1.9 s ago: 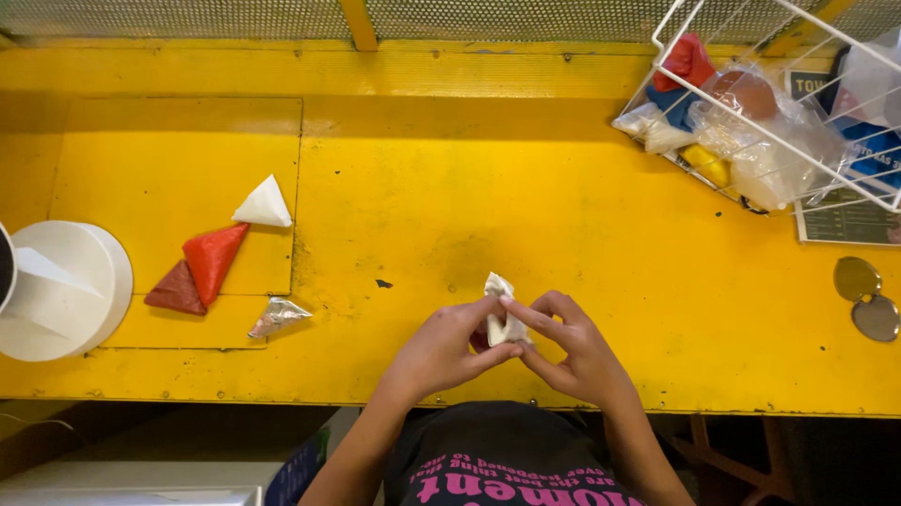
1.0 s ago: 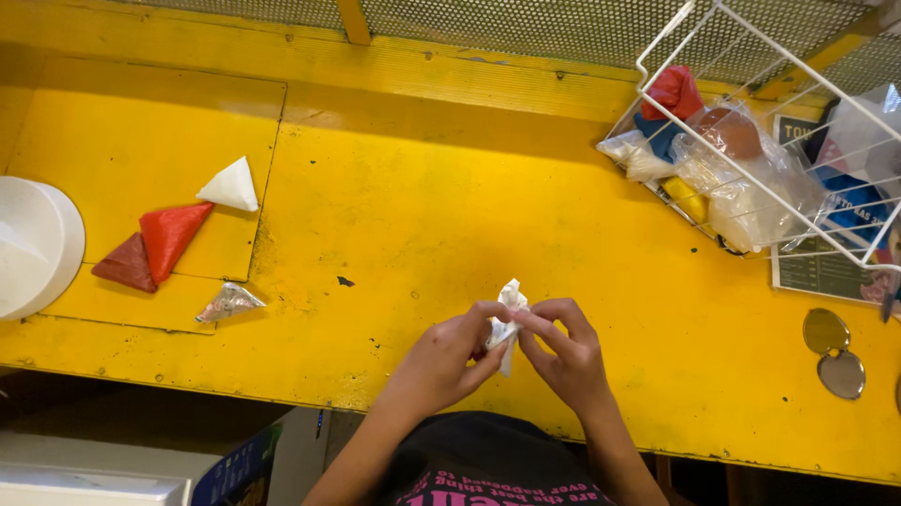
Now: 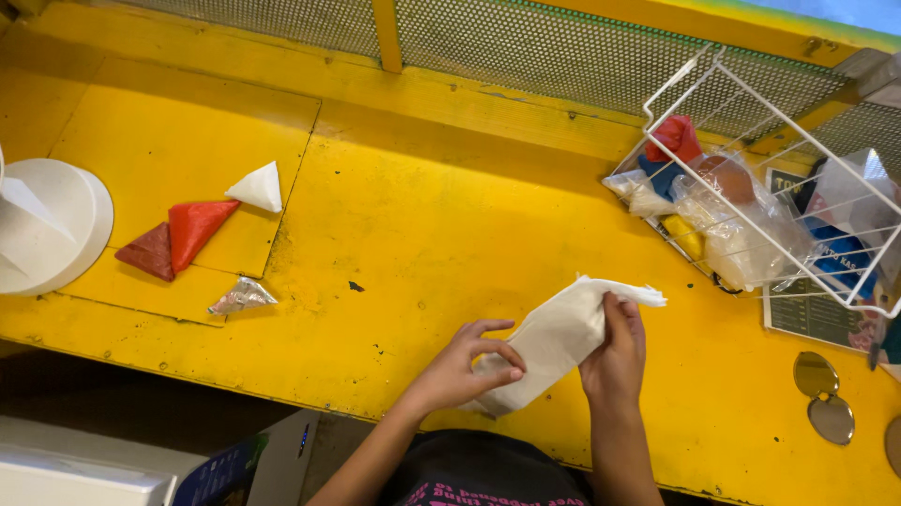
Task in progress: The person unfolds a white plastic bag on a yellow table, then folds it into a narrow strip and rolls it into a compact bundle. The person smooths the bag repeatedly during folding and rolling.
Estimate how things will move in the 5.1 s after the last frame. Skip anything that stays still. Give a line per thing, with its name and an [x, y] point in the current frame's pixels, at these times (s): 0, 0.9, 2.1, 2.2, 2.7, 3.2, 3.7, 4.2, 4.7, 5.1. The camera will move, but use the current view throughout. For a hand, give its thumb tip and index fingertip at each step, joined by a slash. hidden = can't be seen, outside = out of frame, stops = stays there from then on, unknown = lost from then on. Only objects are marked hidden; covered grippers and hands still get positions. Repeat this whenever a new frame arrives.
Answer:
white plastic bag: [553, 339] [442, 253] [430, 266] [469, 266] [467, 237] [469, 239] [480, 237] [505, 229] stops
left hand: [517, 379]/[516, 371] [470, 312]/[452, 266] [367, 173]/[399, 163] [339, 169]/[363, 157] [489, 353]/[492, 329] [496, 370]/[495, 330] [487, 376]/[488, 333] [475, 356]/[471, 333] [470, 366]/[470, 332] [469, 367]/[471, 342]
right hand: [614, 297]/[608, 288] [494, 350]/[491, 342] [588, 330]/[591, 317] [603, 335]/[610, 330] [508, 363]/[514, 362] [529, 366]/[514, 339] [522, 355]/[507, 338] [491, 335]/[497, 336] [495, 344]/[502, 342] [493, 344]/[488, 334]

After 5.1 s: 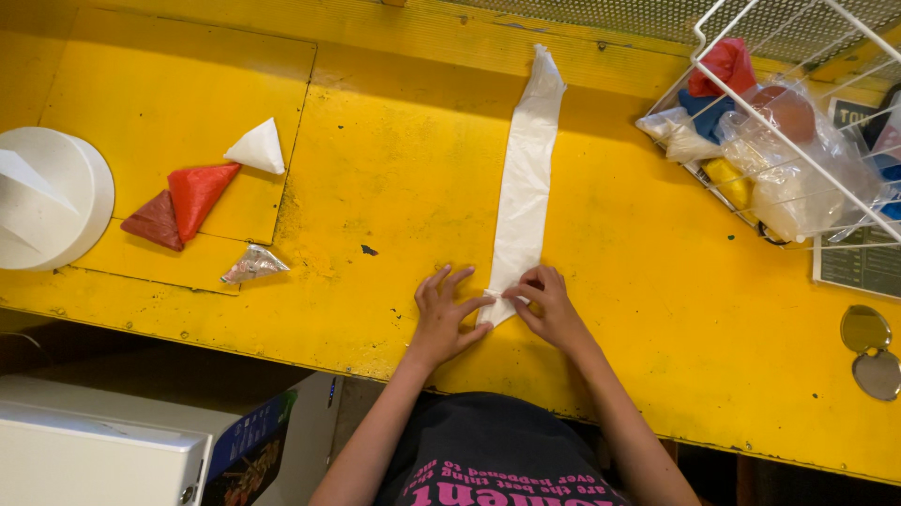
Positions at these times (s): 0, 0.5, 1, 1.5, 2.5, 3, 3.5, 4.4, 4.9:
white plastic bag: [525, 184] [525, 184] [534, 182] [520, 186] [515, 181] [532, 187] [542, 189] [545, 193] [555, 186]
left hand: [489, 326]/[490, 302] [473, 325]/[492, 296] [494, 289]/[483, 282] [501, 285]/[488, 280] [508, 268]/[502, 255] [518, 268]/[504, 258] [516, 264]/[510, 247] [505, 277]/[514, 257] [513, 258]/[519, 240]
right hand: [514, 302]/[508, 293] [530, 305]/[523, 293] [523, 297]/[529, 292] [527, 296]/[527, 289] [536, 295]/[540, 292] [537, 293]/[543, 272] [536, 300]/[533, 281] [530, 313]/[531, 283] [539, 264]/[567, 242]

